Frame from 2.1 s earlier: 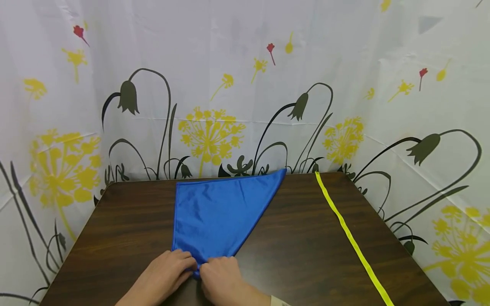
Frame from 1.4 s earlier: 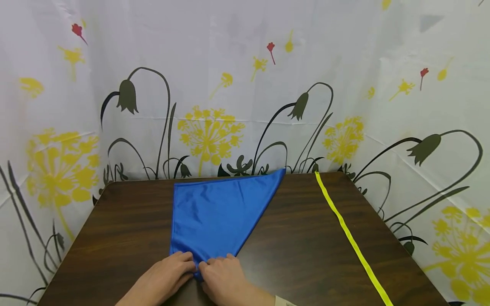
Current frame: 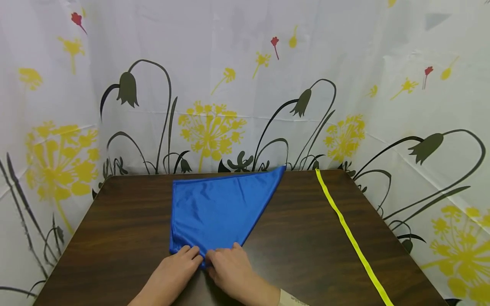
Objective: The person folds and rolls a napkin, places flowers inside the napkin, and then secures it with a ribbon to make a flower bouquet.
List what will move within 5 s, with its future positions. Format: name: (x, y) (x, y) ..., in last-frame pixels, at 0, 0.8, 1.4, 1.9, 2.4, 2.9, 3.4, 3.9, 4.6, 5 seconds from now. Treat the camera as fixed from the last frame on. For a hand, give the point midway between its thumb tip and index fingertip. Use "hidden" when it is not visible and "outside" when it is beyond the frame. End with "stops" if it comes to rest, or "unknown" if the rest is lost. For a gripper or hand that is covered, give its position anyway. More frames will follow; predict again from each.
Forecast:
left hand: (189, 264) (193, 256) (195, 255) (197, 254) (199, 251) (200, 251) (199, 253) (200, 251) stops
right hand: (202, 267) (208, 259) (208, 261) (208, 259) (211, 261) (211, 256) (214, 256) (212, 256) (216, 257) (218, 257)

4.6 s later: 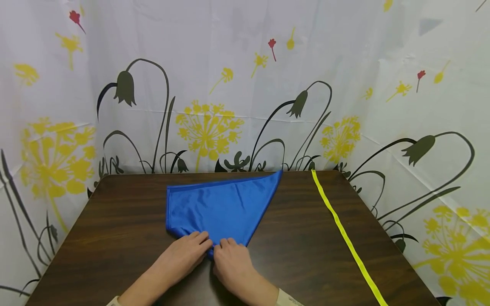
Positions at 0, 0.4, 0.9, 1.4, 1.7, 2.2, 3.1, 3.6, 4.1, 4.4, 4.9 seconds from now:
left hand: (200, 249) (200, 249) (200, 250) (200, 249) (201, 249) (202, 252) (204, 255) (204, 255) (205, 249) (202, 249) (189, 246)
right hand: (212, 256) (214, 256) (218, 256) (216, 255) (217, 256) (220, 258) (219, 262) (221, 263) (223, 259) stops

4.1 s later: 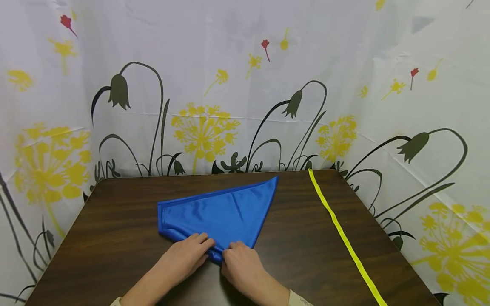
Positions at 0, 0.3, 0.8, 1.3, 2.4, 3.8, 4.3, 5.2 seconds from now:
blue satin napkin: (216, 218) (217, 218) (216, 218) (213, 221) (208, 226) stops
left hand: (201, 251) (198, 251) (185, 248) (184, 247) (183, 261) (186, 262) (184, 255) (190, 258)
right hand: (220, 261) (219, 260) (220, 260) (221, 258) (225, 254) stops

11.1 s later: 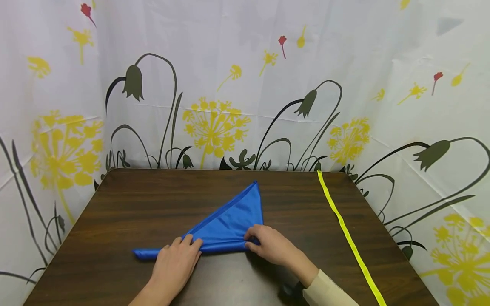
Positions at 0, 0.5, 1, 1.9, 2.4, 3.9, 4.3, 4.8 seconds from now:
blue satin napkin: (224, 234) (226, 236) (226, 235) (229, 240) (229, 240) (231, 245) stops
left hand: (191, 250) (191, 247) (193, 248) (199, 249) (198, 250) (203, 247) (207, 252) (207, 246)
right hand: (235, 243) (234, 246) (234, 242) (234, 247) (236, 250) stops

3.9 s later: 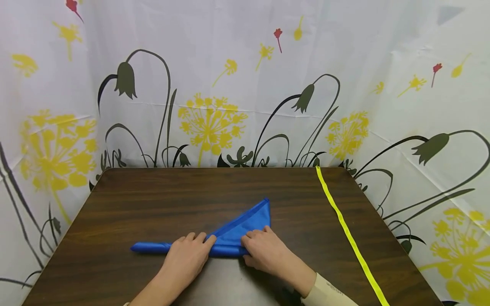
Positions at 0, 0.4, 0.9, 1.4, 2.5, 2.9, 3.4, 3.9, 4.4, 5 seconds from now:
left hand: (200, 246) (204, 252) (205, 245) (200, 246) (203, 252) (205, 253) (205, 245) (208, 244) (208, 247) (212, 245)
right hand: (236, 251) (237, 253) (236, 249) (234, 242) (236, 252) (240, 251) (228, 259) (234, 249) (236, 253) (234, 249)

